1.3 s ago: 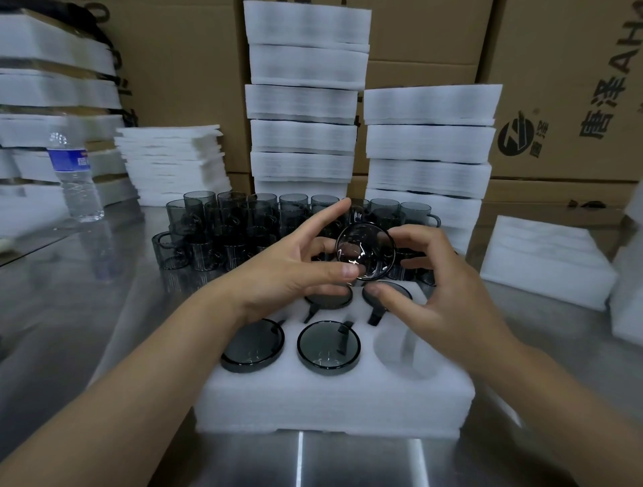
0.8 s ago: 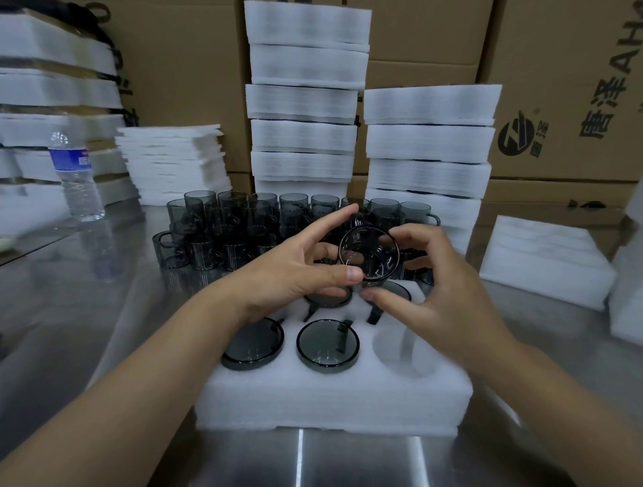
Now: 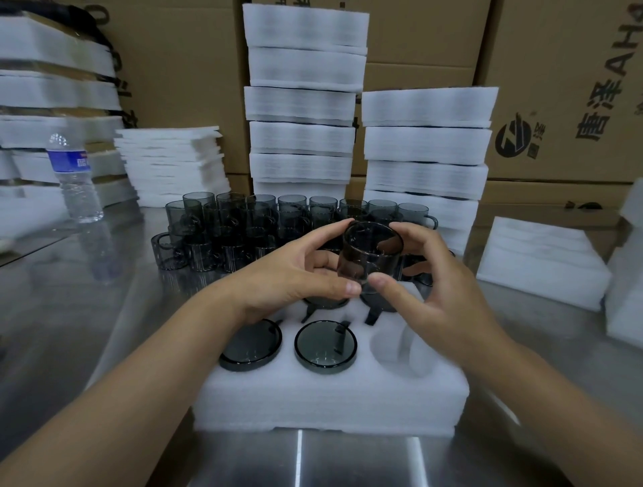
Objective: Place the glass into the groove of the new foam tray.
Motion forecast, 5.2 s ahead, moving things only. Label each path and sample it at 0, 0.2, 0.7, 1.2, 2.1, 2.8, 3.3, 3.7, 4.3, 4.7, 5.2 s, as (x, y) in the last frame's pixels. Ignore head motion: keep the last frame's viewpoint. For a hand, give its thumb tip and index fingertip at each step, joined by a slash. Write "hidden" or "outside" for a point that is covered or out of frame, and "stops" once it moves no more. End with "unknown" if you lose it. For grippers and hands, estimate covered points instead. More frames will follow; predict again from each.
smoky gray glass mug: (370, 253) (373, 254) (382, 261) (383, 262) (386, 266) (385, 275) (411, 327) (402, 330) (404, 337) (405, 341) (396, 358)
left hand: (353, 291)/(354, 223) (352, 294)/(357, 224) (353, 295)/(362, 218) (357, 291)/(370, 211) (350, 244)/(360, 230) (350, 239)/(369, 234) (354, 253)/(370, 252) (354, 256)/(370, 257) (355, 261)/(371, 260) (355, 262)/(371, 260) (325, 235)/(339, 234)
right hand: (371, 277)/(384, 223) (380, 273)/(386, 221) (377, 293)/(385, 220) (374, 295)/(382, 223) (386, 296)/(373, 234) (371, 315)/(378, 239) (387, 361)/(392, 299) (378, 386)/(393, 306) (395, 360)/(403, 316) (406, 381)/(392, 324) (364, 313)/(340, 264)

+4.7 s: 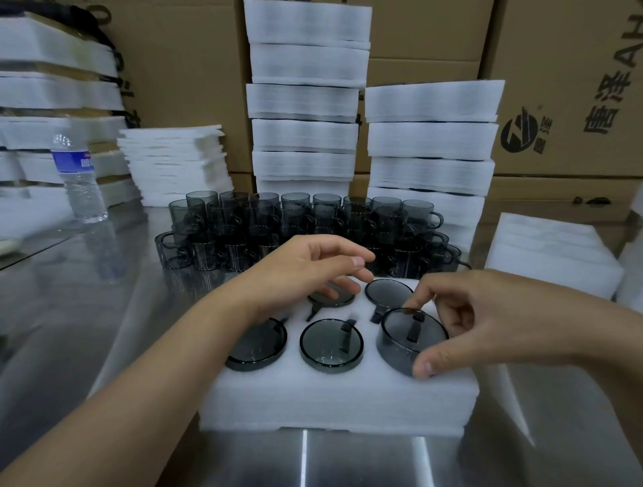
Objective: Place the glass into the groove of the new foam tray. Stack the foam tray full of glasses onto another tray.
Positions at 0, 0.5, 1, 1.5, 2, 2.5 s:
smoky gray glass mug: (412, 339) (403, 356) (405, 349) (406, 342) (559, 18) (505, 16)
white foam tray with glasses: (339, 367) (339, 367) (339, 367) (328, 352) (482, 47) (452, 39)
left hand: (360, 259)/(376, 257) (329, 232)/(343, 231) (337, 263)/(352, 265) (251, 459)/(282, 365) (380, 86)/(413, 25) (401, 36)/(426, 18)
right hand: (414, 380)/(399, 321) (370, 311)/(345, 262) (346, 338)/(328, 281) (401, 413)/(417, 372) (546, 62)/(576, 28) (506, 32)/(518, 19)

